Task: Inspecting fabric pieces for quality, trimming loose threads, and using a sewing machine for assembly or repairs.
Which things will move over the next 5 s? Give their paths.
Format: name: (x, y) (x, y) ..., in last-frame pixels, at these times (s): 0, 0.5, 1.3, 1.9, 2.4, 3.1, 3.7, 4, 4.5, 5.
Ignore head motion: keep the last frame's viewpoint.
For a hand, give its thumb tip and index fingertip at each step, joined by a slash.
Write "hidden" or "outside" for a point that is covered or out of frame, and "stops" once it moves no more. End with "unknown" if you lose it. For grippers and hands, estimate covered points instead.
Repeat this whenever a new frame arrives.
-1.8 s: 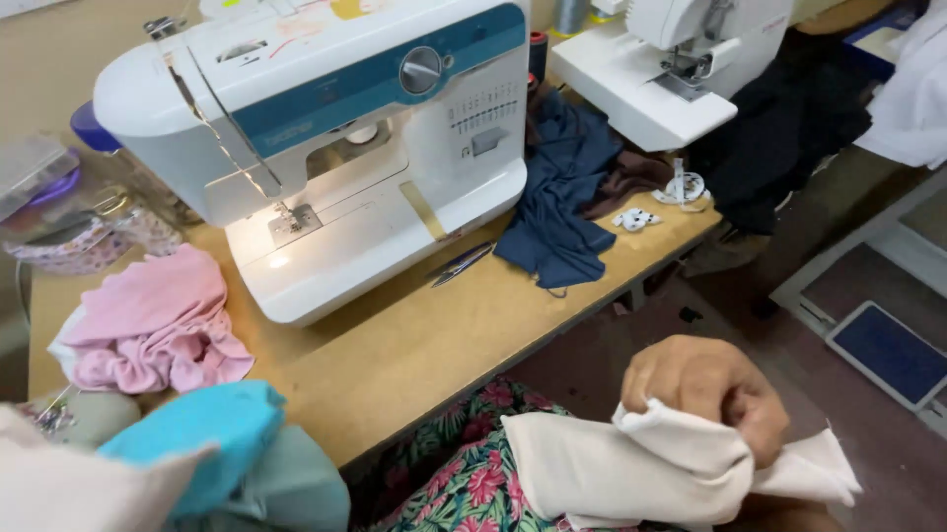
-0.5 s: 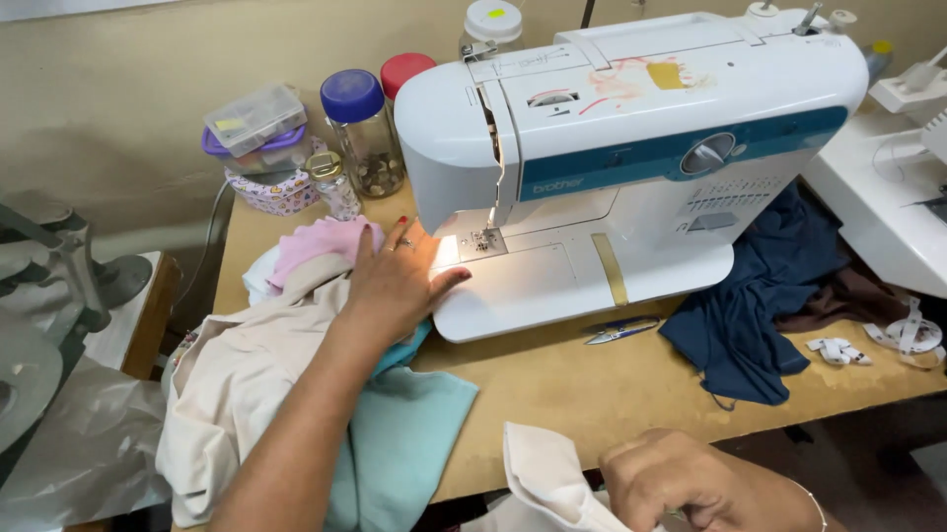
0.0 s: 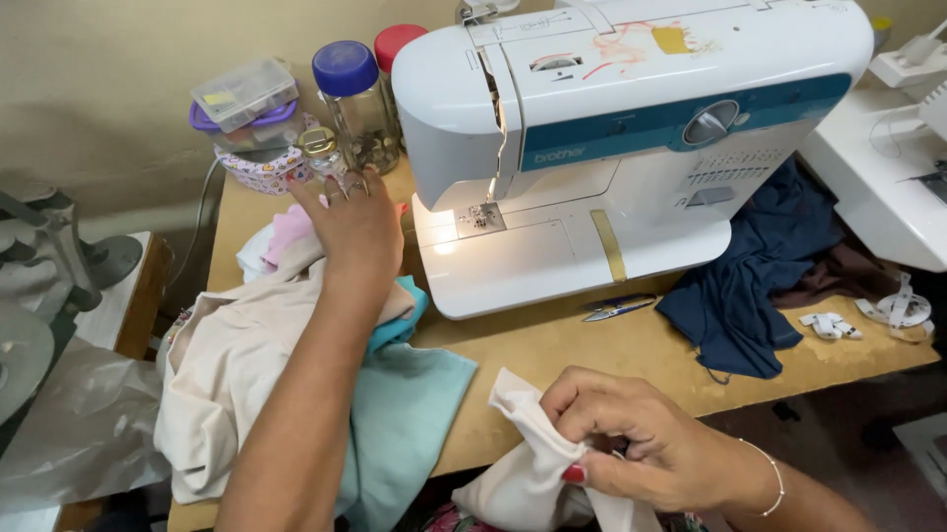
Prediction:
beige fabric piece: (536, 470) (532, 490) (532, 410) (528, 435) (533, 435) (601, 465) (383, 337) (390, 336) (339, 317) (336, 321)
left hand: (395, 206)/(366, 169) (470, 251)/(429, 227) (492, 356)/(498, 356) (508, 379)/(520, 358) (520, 385)/(531, 374) (526, 399)/(536, 390) (422, 254)/(406, 241) (439, 247)/(410, 238) (480, 301)/(468, 261) (483, 303)/(467, 264)
right hand: (570, 461)/(557, 459) (570, 486)/(563, 485) (542, 303)/(533, 281) (526, 364)/(531, 370) (544, 381)/(551, 352) (683, 365)/(675, 341) (497, 290)/(499, 266) (483, 267)/(490, 260) (497, 256)/(508, 259) (501, 290)/(504, 266)

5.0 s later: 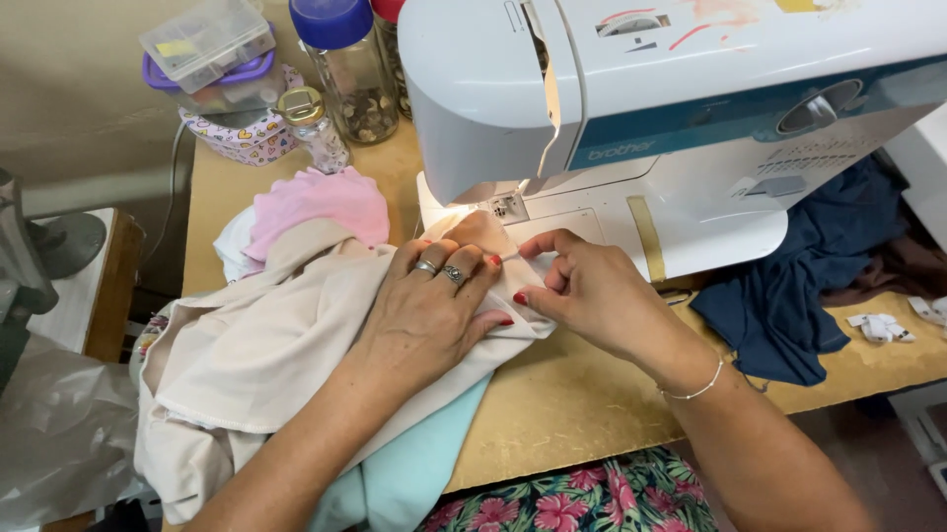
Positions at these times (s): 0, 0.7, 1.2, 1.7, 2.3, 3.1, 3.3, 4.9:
beige fabric piece: (340, 332) (332, 329) (334, 327) (329, 328) (326, 343) (350, 316) (356, 306) (358, 264)
left hand: (512, 312)/(492, 265) (482, 283)/(520, 238) (489, 270)/(483, 231) (486, 271)/(475, 236) (502, 298)/(450, 216) (502, 270)/(447, 205) (524, 261)/(466, 222) (513, 242)/(489, 158)
right hand: (530, 293)/(532, 262) (503, 286)/(515, 294) (512, 302)/(508, 275) (513, 305)/(514, 300) (507, 331)/(508, 315) (493, 273)/(479, 252) (498, 259)/(497, 236) (772, 189)/(757, 207)

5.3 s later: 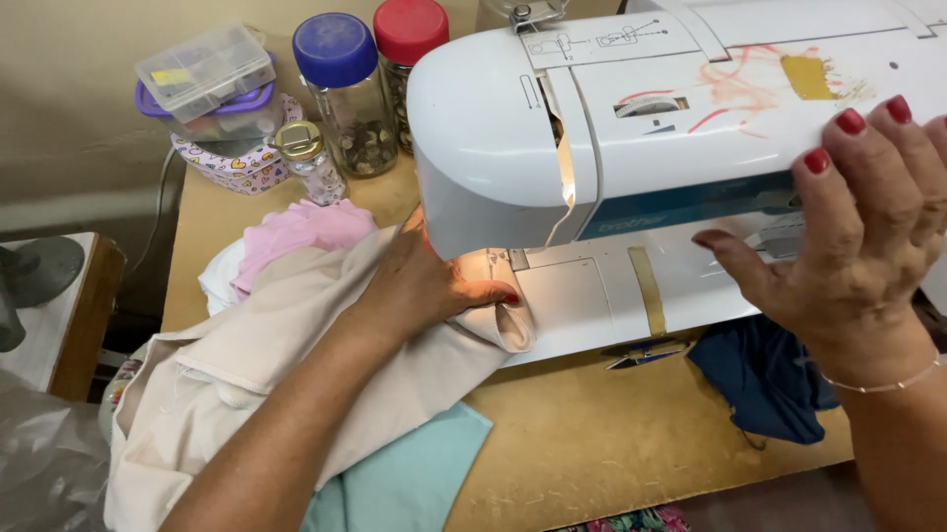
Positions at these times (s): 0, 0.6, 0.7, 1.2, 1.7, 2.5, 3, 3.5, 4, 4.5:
beige fabric piece: (348, 318) (352, 306) (352, 305) (356, 310) (440, 353) (416, 339) (380, 383) (392, 349) stops
small metal magnetic seam guide: (297, 139) (297, 139) (297, 139) (297, 139) (297, 139) (297, 139) (297, 139) (297, 139) (291, 133) (284, 125)
left hand: (514, 298)/(491, 212) (511, 294)/(489, 221) (507, 294)/(490, 242) (515, 298)/(492, 231) (460, 294)/(490, 288) (430, 297)/(439, 263) (513, 306)/(462, 272) (359, 196)/(347, 165) (302, 155)/(307, 127) (286, 144)/(272, 117)
right hand: (698, 240)/(808, 155) (757, 217)/(879, 125) (752, 217)/(878, 125) (747, 222)/(881, 127) outside outside (669, 399)/(737, 343) (752, 352)/(752, 344) (642, 464)/(642, 417) (593, 501)/(572, 483)

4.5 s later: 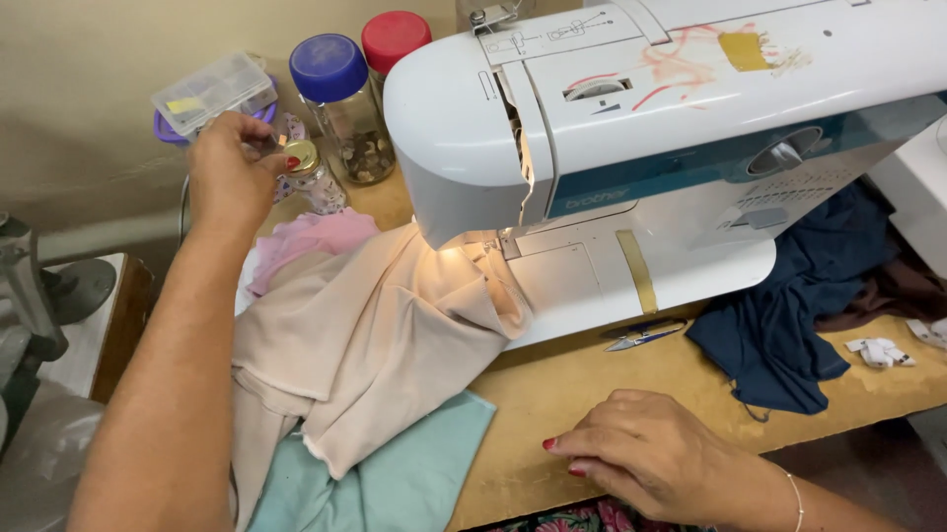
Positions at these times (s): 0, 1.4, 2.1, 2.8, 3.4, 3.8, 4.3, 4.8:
beige fabric piece: (388, 337) (381, 346) (369, 359) (410, 326) (359, 319) (359, 299) stops
small metal magnetic seam guide: (280, 143) (541, 240) (557, 252) (557, 252) (557, 252) (557, 252) (550, 247) (558, 248)
left hand: (282, 160)/(268, 136) (366, 428)/(303, 347) (287, 355)/(277, 357) (293, 302)/(304, 302) (500, 379)/(507, 312) (504, 346)/(468, 299) (510, 326)/(488, 262) (519, 322)/(492, 253)
right hand: (575, 463)/(555, 447) (564, 237)/(575, 240) (497, 353)/(498, 340) (512, 376)/(503, 374) (512, 387)/(500, 393) (490, 395)/(477, 389) (560, 223)/(553, 237) (558, 214)/(549, 237)

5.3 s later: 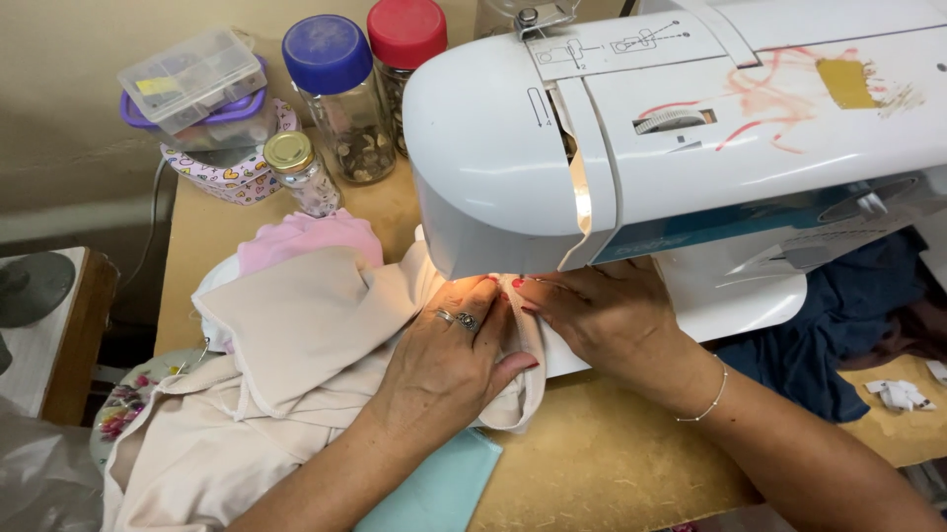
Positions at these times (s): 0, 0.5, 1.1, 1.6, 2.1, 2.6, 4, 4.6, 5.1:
left hand: (540, 355)/(507, 289) (538, 357)/(512, 290) (538, 355)/(507, 286) (539, 349)/(504, 278) (537, 347)/(500, 280) (536, 348)/(499, 278) (529, 354)/(501, 288) (520, 353)/(489, 286) (531, 361)/(497, 283)
right hand: (522, 293)/(528, 285) (532, 294)/(526, 274) (537, 274)/(522, 272) (533, 283)/(541, 277) (527, 292)/(533, 276) (552, 240)/(574, 246) (698, 242)/(807, 157) (720, 228)/(824, 140) (718, 238)/(828, 146)

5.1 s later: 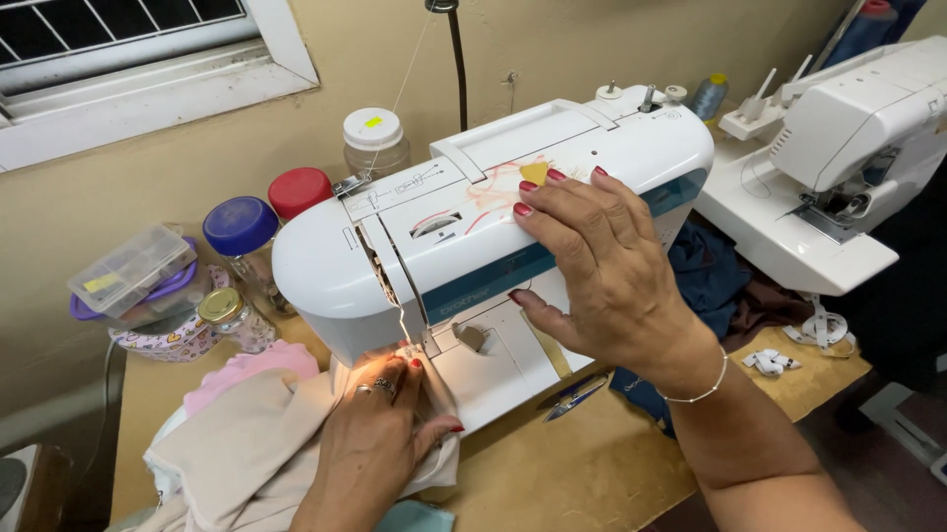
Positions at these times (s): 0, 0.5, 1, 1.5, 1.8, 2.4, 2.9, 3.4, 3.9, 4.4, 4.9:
right hand: (508, 281)/(525, 214) (481, 312)/(523, 210) (488, 329)/(520, 206) (477, 368)/(481, 363) (471, 318)/(466, 290) (480, 355)/(484, 286) (476, 328)/(488, 296) (471, 311)/(489, 318) (439, 348)/(436, 338) (431, 337)/(425, 328) (435, 336)/(419, 318)

